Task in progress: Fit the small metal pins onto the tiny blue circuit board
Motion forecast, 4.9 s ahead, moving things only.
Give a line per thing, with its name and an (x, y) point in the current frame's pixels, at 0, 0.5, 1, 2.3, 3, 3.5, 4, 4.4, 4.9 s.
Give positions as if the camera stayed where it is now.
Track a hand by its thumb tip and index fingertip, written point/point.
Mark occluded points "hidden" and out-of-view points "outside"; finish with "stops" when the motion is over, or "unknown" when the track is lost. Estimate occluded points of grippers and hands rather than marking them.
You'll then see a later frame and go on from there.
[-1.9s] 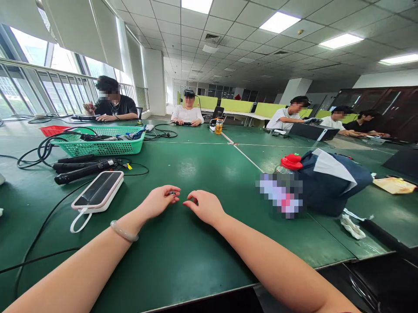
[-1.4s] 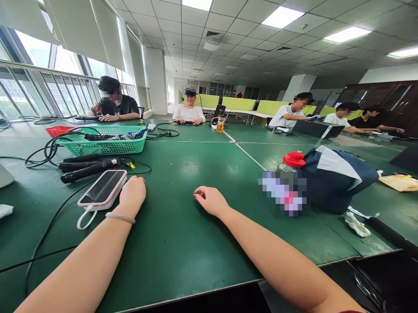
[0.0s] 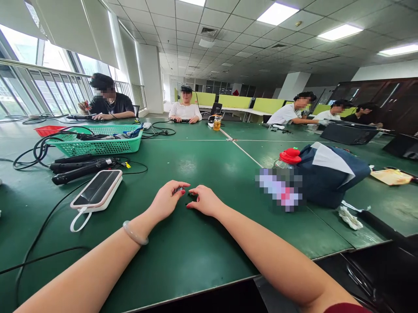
tiny blue circuit board: (178, 189) hidden hidden (186, 190) (185, 194) (182, 196) (179, 194) stops
left hand: (183, 190)/(188, 186) (182, 190)/(186, 190) (181, 191)/(185, 190) (188, 197)/(190, 187) (186, 199)/(191, 188) (185, 200)/(190, 190) (182, 198)/(187, 192) stops
right hand: (187, 207)/(188, 193) (190, 202)/(189, 200) (191, 195)/(191, 196) (189, 190)/(191, 192) (189, 193)/(189, 195) (186, 196)/(185, 199) (189, 199)/(188, 197) (195, 208)/(192, 201) (191, 202)/(192, 204)

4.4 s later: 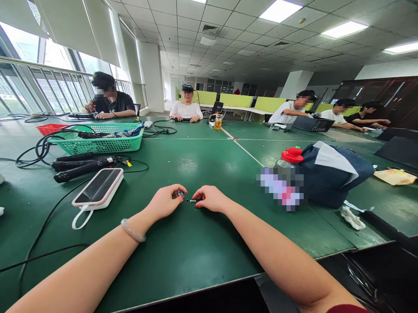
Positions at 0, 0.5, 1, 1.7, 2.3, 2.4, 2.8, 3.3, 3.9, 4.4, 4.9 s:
right hand: (195, 207)/(192, 200) (191, 201)/(192, 203) (190, 200)/(191, 202) (191, 200)/(190, 201) (193, 195)/(187, 197) (194, 194)/(188, 196) (193, 195)/(190, 197) (196, 196)/(193, 198) (190, 204)/(190, 203) (190, 202)/(190, 204) (191, 200)/(191, 202)

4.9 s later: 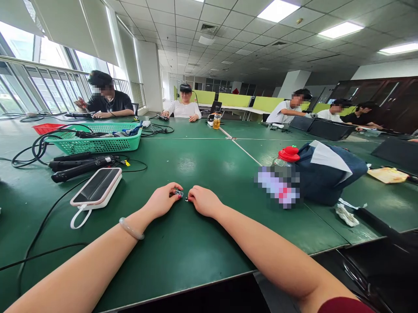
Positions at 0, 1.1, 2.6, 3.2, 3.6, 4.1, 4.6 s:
left hand: (181, 195)/(183, 191) (184, 196)/(183, 193) (186, 201)/(185, 197) (188, 203)/(186, 197) (184, 196)/(182, 192) (185, 197)/(181, 193) (187, 195)/(182, 191)
right hand: (190, 198)/(190, 200) (187, 200)/(187, 201) (185, 197)/(186, 198) (186, 197)/(189, 196) (187, 200)/(185, 198) (188, 196)/(183, 196) (188, 192)/(185, 192)

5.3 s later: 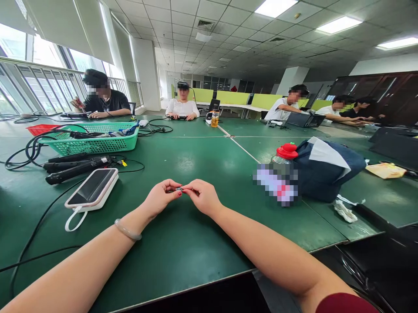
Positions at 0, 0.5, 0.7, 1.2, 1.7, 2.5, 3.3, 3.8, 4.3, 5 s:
left hand: (185, 191)/(181, 188) (184, 191)/(180, 189) (183, 192)/(180, 189) (184, 192)/(181, 189) (185, 196)/(182, 191) (185, 198)/(183, 193) stops
right hand: (185, 189)/(182, 190) (184, 190)/(182, 190) (185, 191)/(181, 190) (186, 192)/(183, 191) (194, 195)/(195, 192) (189, 196)/(189, 199) (195, 193)/(192, 194) (194, 193)/(194, 194) (194, 190)/(194, 194) (186, 192)/(185, 194)

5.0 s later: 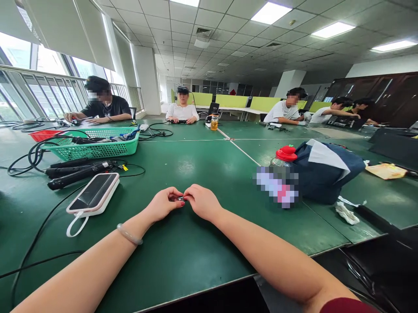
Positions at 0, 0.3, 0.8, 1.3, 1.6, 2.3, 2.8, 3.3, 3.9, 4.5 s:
tiny blue circuit board: (180, 198) (179, 196) (181, 196) hidden hidden hidden hidden (185, 201) (168, 188) (169, 190)
left hand: (186, 203)/(182, 198) (185, 199)/(181, 194) (186, 196)/(187, 194) (151, 188)/(157, 185) (139, 189)/(143, 187) (141, 186)/(141, 183) (150, 187)/(147, 182) (183, 203)/(189, 197) (168, 188)/(173, 186) (176, 191)/(177, 188)
right hand: (187, 195)/(185, 197) (185, 197)/(187, 196) (180, 202)/(186, 201) (183, 198)/(189, 201) (187, 196)/(192, 200) (189, 197)/(191, 201) (189, 198)/(190, 202) (190, 199)/(189, 200) (189, 200)/(188, 201) (181, 208)/(175, 206)

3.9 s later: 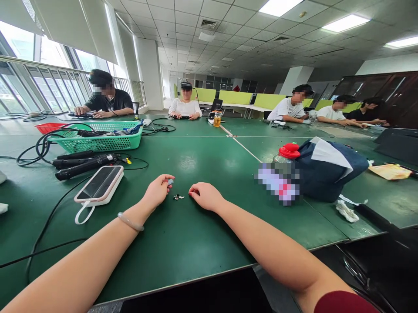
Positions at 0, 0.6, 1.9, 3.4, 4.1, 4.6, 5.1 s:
tiny blue circuit board: (170, 183) (171, 185) (183, 188) (180, 186) (181, 191) stops
left hand: (171, 183)/(175, 181) (178, 185)/(179, 182) (184, 187)/(183, 189) (181, 189)/(179, 188) (185, 194)/(184, 191) (183, 193)/(183, 190) (188, 197)/(185, 193)
right hand: (191, 194)/(189, 195) (182, 202)/(177, 200) (189, 187)/(189, 178) (186, 190)/(186, 184) (192, 194)/(192, 197) (190, 190)/(188, 193) (187, 193)/(185, 195)

